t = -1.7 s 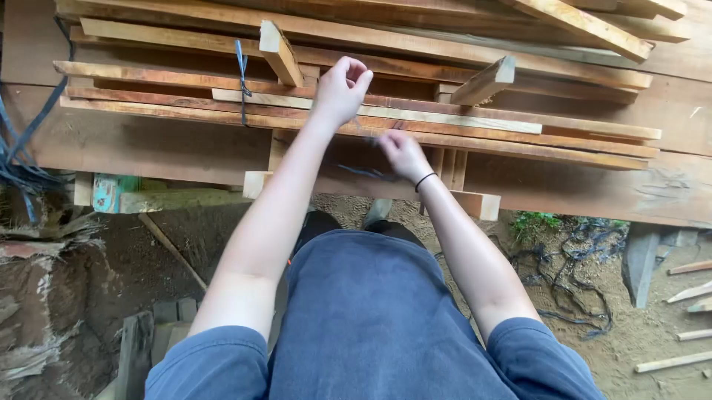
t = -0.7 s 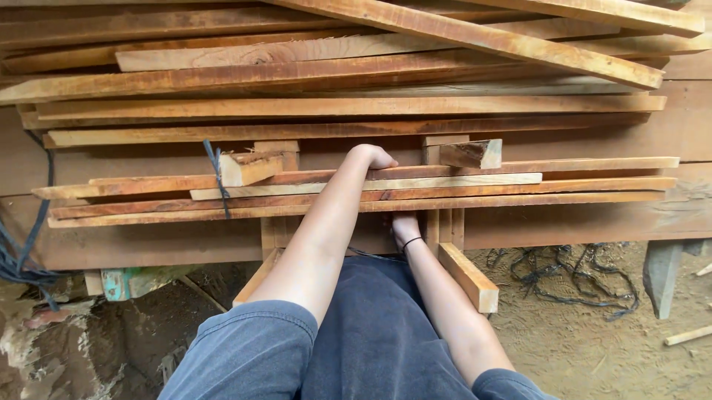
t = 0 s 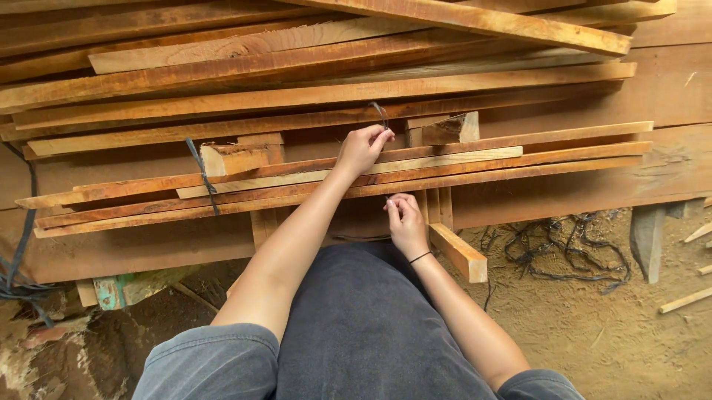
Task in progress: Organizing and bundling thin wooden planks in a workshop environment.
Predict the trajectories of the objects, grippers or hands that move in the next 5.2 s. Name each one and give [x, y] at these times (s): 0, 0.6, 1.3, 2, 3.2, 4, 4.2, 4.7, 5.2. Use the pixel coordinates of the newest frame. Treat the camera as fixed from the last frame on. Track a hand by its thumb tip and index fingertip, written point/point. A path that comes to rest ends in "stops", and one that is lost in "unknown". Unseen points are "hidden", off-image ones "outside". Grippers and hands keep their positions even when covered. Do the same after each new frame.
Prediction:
dark plastic tying strap: [385, 131] [379, 141] [380, 118] [387, 120] [390, 112] [400, 122] [376, 115] [376, 117] [380, 122]
left hand: [388, 135]/[391, 139] [372, 127]/[373, 128] [381, 127]/[381, 134] [386, 134]/[388, 123] [388, 132]/[389, 144] [367, 127]/[371, 131] [371, 121]/[368, 126] [368, 106]/[368, 127] [380, 135]/[381, 132]
right hand: [389, 203]/[386, 211] [390, 152]/[383, 134] [380, 135]/[377, 134] [388, 135]/[389, 128] [396, 96]/[394, 93] [396, 133]/[391, 129] [377, 130]/[373, 126] [378, 126]/[373, 139] [386, 124]/[389, 128]

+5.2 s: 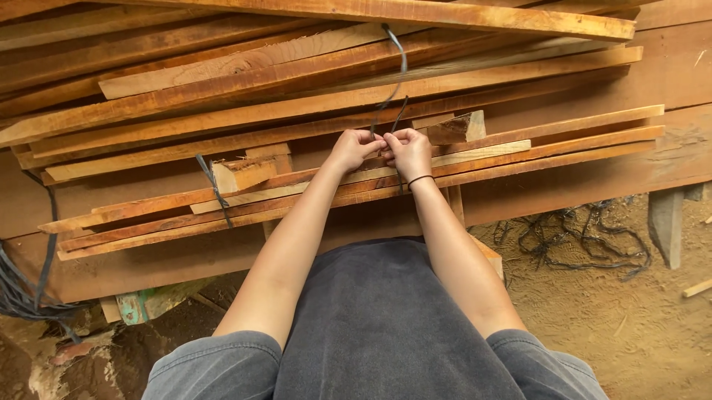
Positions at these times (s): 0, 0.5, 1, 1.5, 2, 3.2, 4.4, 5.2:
dark plastic tying strap: [382, 133] [378, 145] [383, 135] [382, 151] [389, 147] [382, 153] [388, 155] [383, 141]
left hand: [382, 147]/[383, 143] [382, 149]/[382, 146] [377, 127]/[387, 134] [377, 108]/[382, 124] [395, 134]/[395, 153] [378, 124]/[383, 134] [385, 139]/[390, 145] [381, 134]/[388, 136]
right hand: [388, 136]/[391, 139] [392, 155]/[387, 154] [398, 139]/[391, 137] [392, 176]/[393, 179] [394, 170]/[394, 175] [385, 175]/[382, 179] [388, 182]/[385, 186] [382, 155]/[381, 154]

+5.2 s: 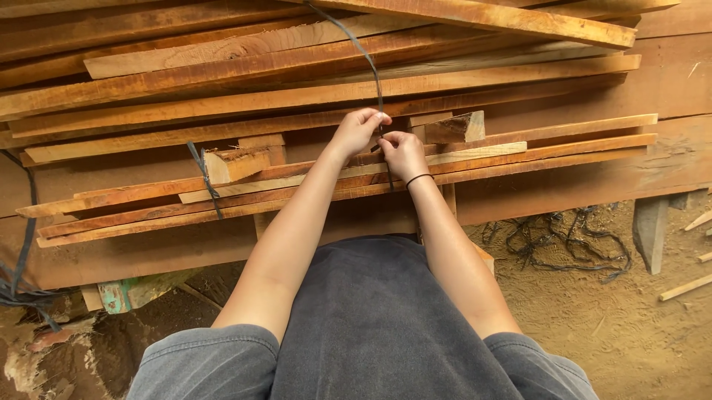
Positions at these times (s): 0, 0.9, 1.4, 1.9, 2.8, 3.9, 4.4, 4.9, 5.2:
dark plastic tying strap: [382, 128] [386, 133] [387, 134] [392, 139] [381, 149] [388, 173] [386, 180] [380, 179] [376, 181]
left hand: [380, 120]/[387, 122] [384, 141]/[383, 138] [384, 143]/[384, 141] [383, 140]/[384, 139] [375, 120]/[368, 121] [324, 155]/[314, 161] [314, 158]/[314, 162] [317, 159]/[313, 165] [316, 165]/[312, 171]
right hand: [380, 142]/[379, 140] [386, 144]/[388, 138] [392, 142]/[387, 138] [378, 150]/[387, 153] [390, 166]/[400, 170] [357, 141]/[389, 154] [364, 148]/[381, 159] [369, 152]/[384, 136] [371, 156]/[379, 151]

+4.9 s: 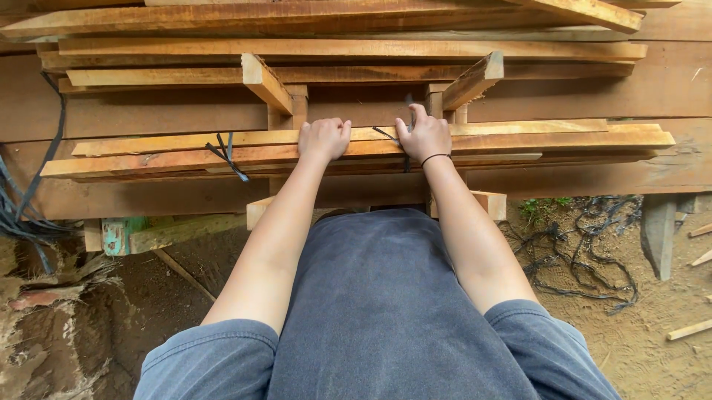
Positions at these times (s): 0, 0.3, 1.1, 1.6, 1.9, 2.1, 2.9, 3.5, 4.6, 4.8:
bundle of thin wooden planks: [362, 150] [358, 151] [348, 151] [359, 160] [367, 169] [364, 173] [356, 156] [349, 138] [360, 148] [355, 151]
dark plastic tying strap: [404, 152] [399, 154] [388, 157] [396, 163] [408, 162] [408, 170] [407, 170] [389, 160] stops
left hand: [347, 125]/[340, 135] [345, 131]/[338, 140] [333, 127]/[327, 139] [345, 142]/[338, 149] [355, 155]/[349, 157] [355, 152]/[350, 154] [326, 141]/[339, 160] [311, 126]/[331, 137] [358, 115]/[352, 124] [344, 121]/[337, 135]
right hand: [397, 124]/[411, 112] [397, 128]/[404, 126] [383, 127]/[395, 135] [392, 129]/[403, 133] [414, 131]/[447, 105] [405, 131]/[425, 116] [350, 146]/[381, 142] [383, 165]/[381, 113] [380, 111]/[401, 132] [374, 117]/[396, 133]

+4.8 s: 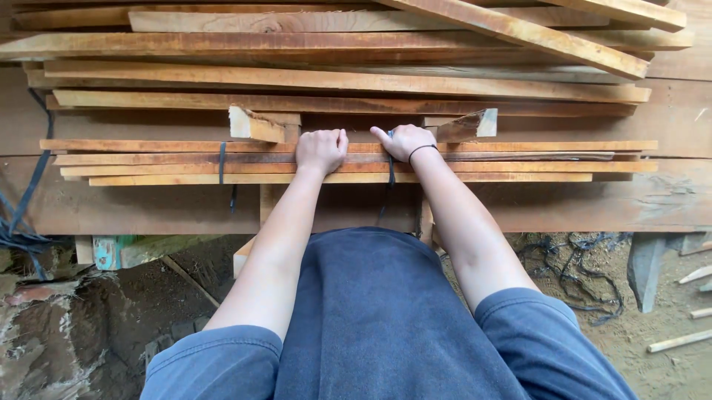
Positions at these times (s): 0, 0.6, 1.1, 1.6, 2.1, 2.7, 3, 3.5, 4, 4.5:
bundle of thin wooden planks: [354, 162] [356, 164] [360, 161] [363, 182] [355, 176] [352, 188] [350, 185] [359, 148] [354, 149] [353, 152]
dark plastic tying strap: [392, 170] [394, 170] [397, 174] [399, 202] [400, 194] [401, 188] [408, 189] hidden hidden hidden
left hand: [343, 133]/[337, 145] [344, 138]/[338, 146] [340, 137]/[339, 145] [346, 158]/[343, 168] [349, 156]/[344, 163] [338, 171]/[342, 178] [333, 187]/[348, 203] [330, 134]/[352, 150] [330, 134]/[346, 149] [335, 137]/[345, 155]
right hand: [375, 129]/[396, 145] [372, 137]/[393, 147] [391, 117]/[398, 142] [386, 152]/[396, 164] [384, 147]/[404, 160] [375, 168]/[388, 160] [359, 161]/[381, 164] [372, 176]/[386, 133] [382, 178]/[382, 132] [378, 178]/[374, 128]

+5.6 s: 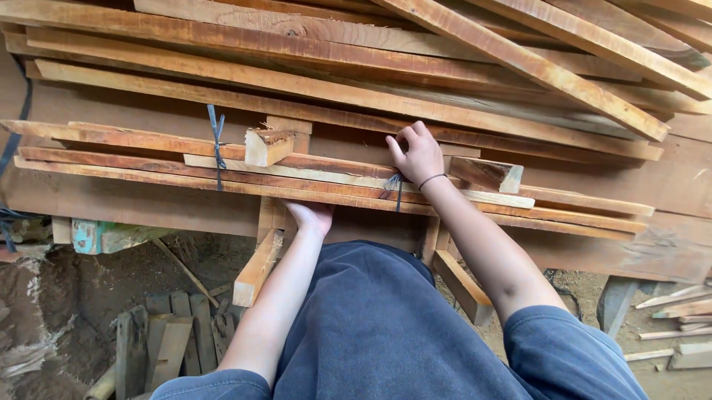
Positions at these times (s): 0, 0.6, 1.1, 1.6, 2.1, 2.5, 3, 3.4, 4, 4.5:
bundle of thin wooden planks: [332, 182] [336, 175] [318, 170] [290, 168] [407, 183] [546, 245] [642, 220] [681, 188] [676, 161] [649, 136]
dark plastic tying strap: [398, 187] [404, 176] [399, 176] [439, 225] [509, 309] [576, 353] [627, 282] [664, 233] [668, 210] [645, 197]
left hand: [280, 186]/[316, 178] [262, 189]/[299, 181] [242, 208]/[279, 194] [227, 225]/[267, 208] [260, 197]/[299, 186] [436, 167]/[446, 162] [671, 156]/[629, 154] outside/[693, 122] outside/[662, 105] [647, 119]/[620, 99]
right hand: [389, 142]/[401, 142] [389, 138]/[411, 163] [374, 143]/[404, 159] [426, 201]/[433, 194] [511, 279]/[491, 290] [596, 320]/[563, 323] [650, 267]/[609, 269] [688, 222]/[645, 217] [699, 194]/[640, 199] [611, 202]/[656, 195]

